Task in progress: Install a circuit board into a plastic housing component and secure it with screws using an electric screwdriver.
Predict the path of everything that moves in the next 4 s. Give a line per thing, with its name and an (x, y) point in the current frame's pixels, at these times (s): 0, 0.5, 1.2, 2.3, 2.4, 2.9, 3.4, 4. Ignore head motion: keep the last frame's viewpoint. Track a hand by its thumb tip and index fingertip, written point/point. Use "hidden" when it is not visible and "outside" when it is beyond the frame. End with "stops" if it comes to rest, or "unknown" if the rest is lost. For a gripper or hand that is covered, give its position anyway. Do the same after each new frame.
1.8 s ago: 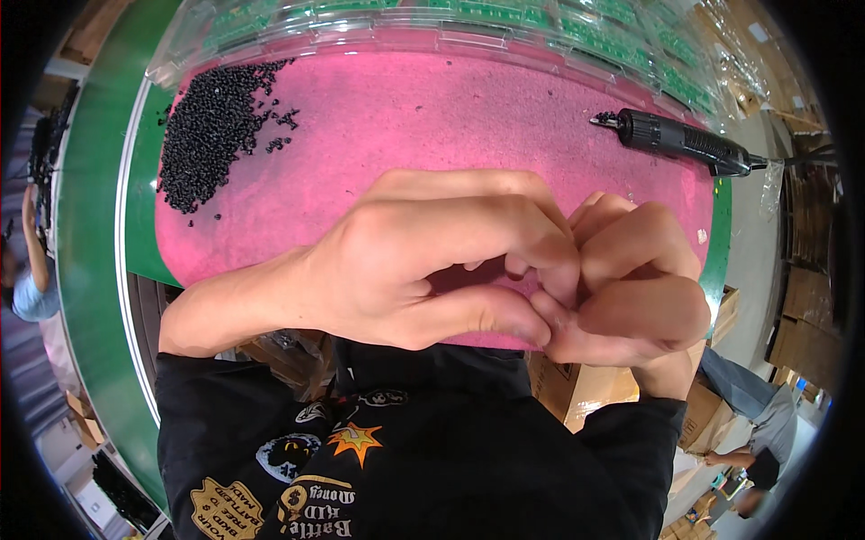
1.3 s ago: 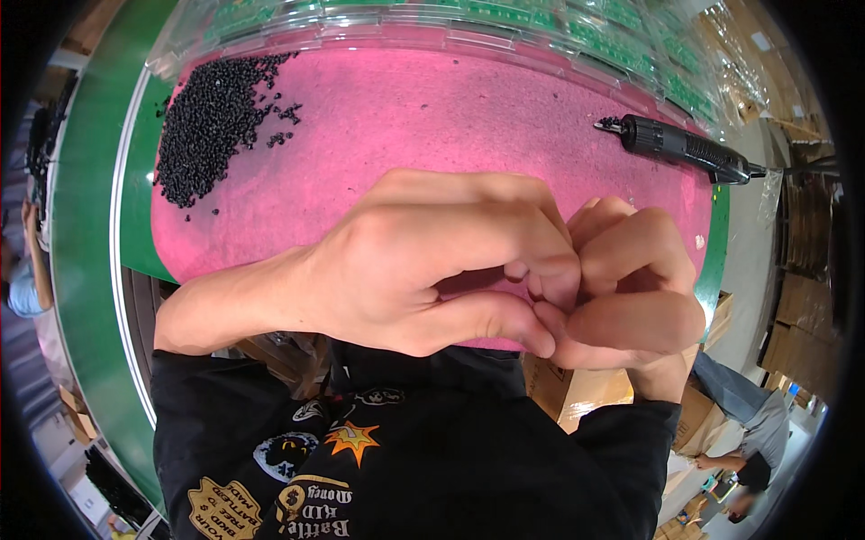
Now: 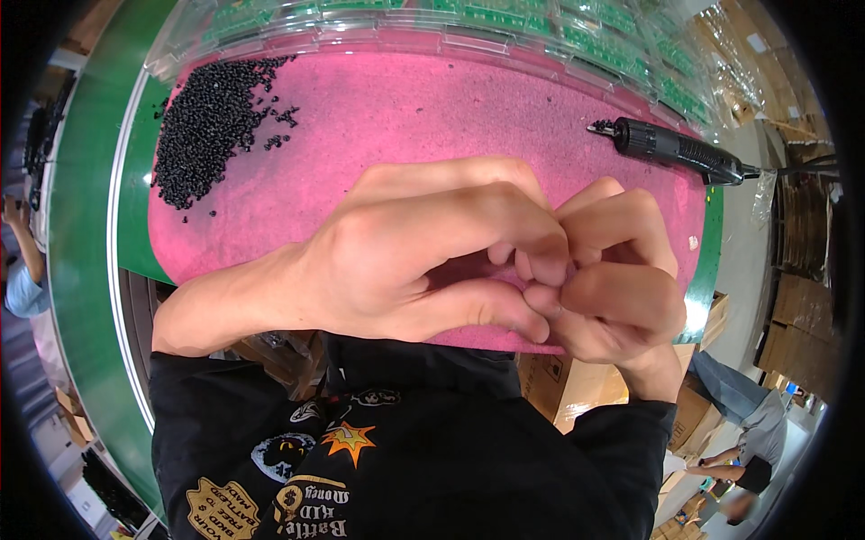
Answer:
left hand: (528, 331)/(551, 243) (529, 297)/(551, 223) (530, 297)/(545, 216) (529, 300)/(557, 221) (528, 304)/(560, 222) (523, 311)/(552, 229) (528, 316)/(544, 238) (518, 336)/(541, 250)
right hand: (506, 297)/(550, 292) (500, 264)/(530, 258) (516, 254)/(541, 243) (509, 260)/(549, 254) (508, 264)/(539, 265) (506, 270)/(535, 255) (515, 278)/(581, 253) (517, 302)/(565, 297)

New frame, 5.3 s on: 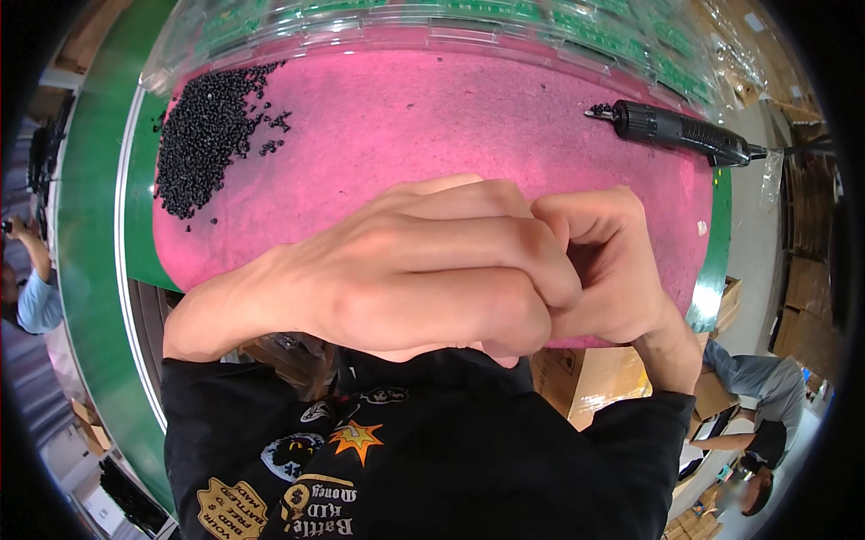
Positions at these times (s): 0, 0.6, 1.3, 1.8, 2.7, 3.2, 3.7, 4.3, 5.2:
left hand: (512, 345)/(507, 336) (516, 346)/(497, 336) (516, 333)/(492, 333) (517, 352)/(491, 339) (506, 363)/(471, 336) (501, 382)/(526, 331) (496, 386)/(520, 333) (496, 377)/(508, 334) (508, 378)/(524, 338)
right hand: (511, 320)/(539, 297) (506, 317)/(531, 300) (505, 318)/(531, 297) (503, 321)/(530, 299) (495, 316)/(520, 302) (503, 323)/(529, 307) (495, 328)/(522, 309) (492, 331)/(522, 311) (502, 325)/(533, 308)

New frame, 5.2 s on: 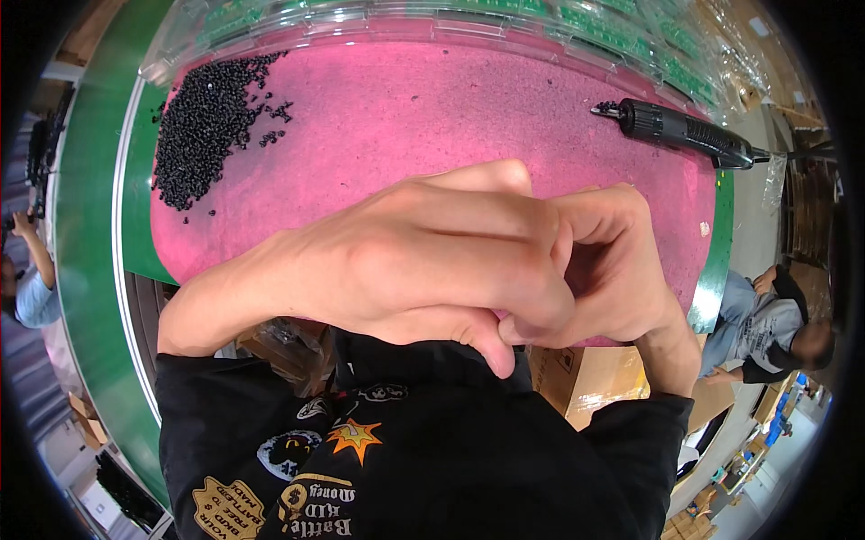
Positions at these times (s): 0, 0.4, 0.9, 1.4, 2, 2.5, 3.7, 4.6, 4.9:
left hand: (512, 376)/(529, 336) (501, 382)/(521, 332) (506, 375)/(527, 327) (510, 367)/(509, 333) (513, 372)/(537, 326) (509, 352)/(538, 307) (504, 294)/(518, 283) (482, 212)/(500, 217) (484, 221)/(493, 220)
right hand: (506, 322)/(537, 305) (506, 326)/(536, 304) (501, 326)/(533, 307) (511, 327)/(541, 308) (511, 324)/(539, 304) (515, 315)/(542, 296) (527, 296)/(547, 288) (552, 251)/(576, 215) (581, 349)/(606, 349)

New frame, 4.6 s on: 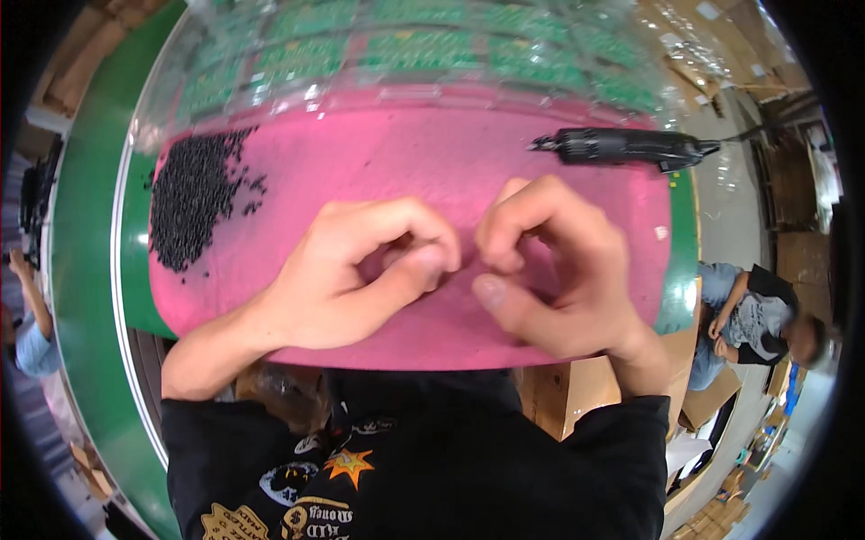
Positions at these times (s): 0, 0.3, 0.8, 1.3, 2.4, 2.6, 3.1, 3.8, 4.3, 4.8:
left hand: (426, 259)/(441, 262) (431, 266)/(439, 264) (428, 261)/(440, 259) (422, 259)/(434, 261) (432, 277)/(444, 272) (413, 285)/(428, 277) (443, 288)/(457, 281) (412, 272)/(424, 274) (378, 226)/(388, 227) (375, 214)/(384, 205)
right hand: (486, 285)/(497, 253) (497, 362)/(504, 358) unknown

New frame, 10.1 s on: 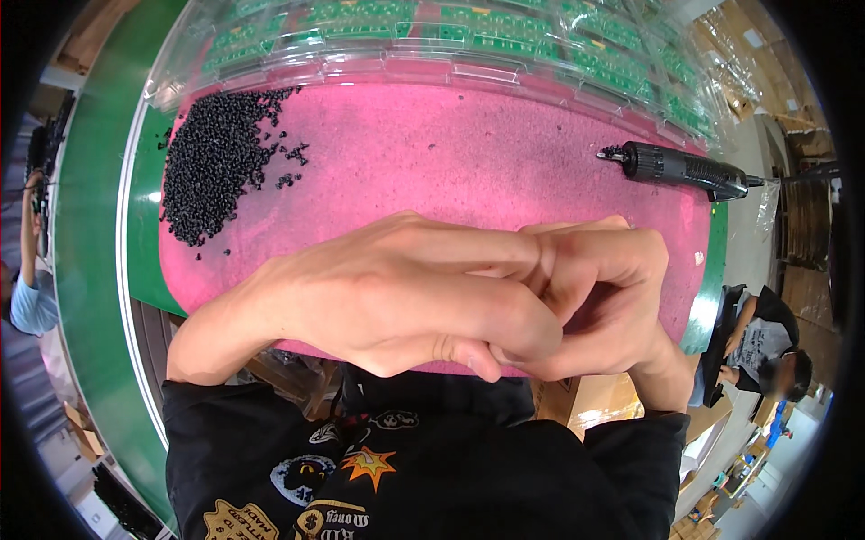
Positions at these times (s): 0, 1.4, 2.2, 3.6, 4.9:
left hand: (502, 363)/(513, 368) (502, 369)/(524, 367) (494, 371)/(505, 356) (502, 391)/(451, 369) (434, 278)/(407, 244)
right hand: (502, 338)/(537, 330) (502, 346)/(537, 332) (498, 353)/(528, 336) (493, 354)/(541, 336) (720, 251)/(749, 222)

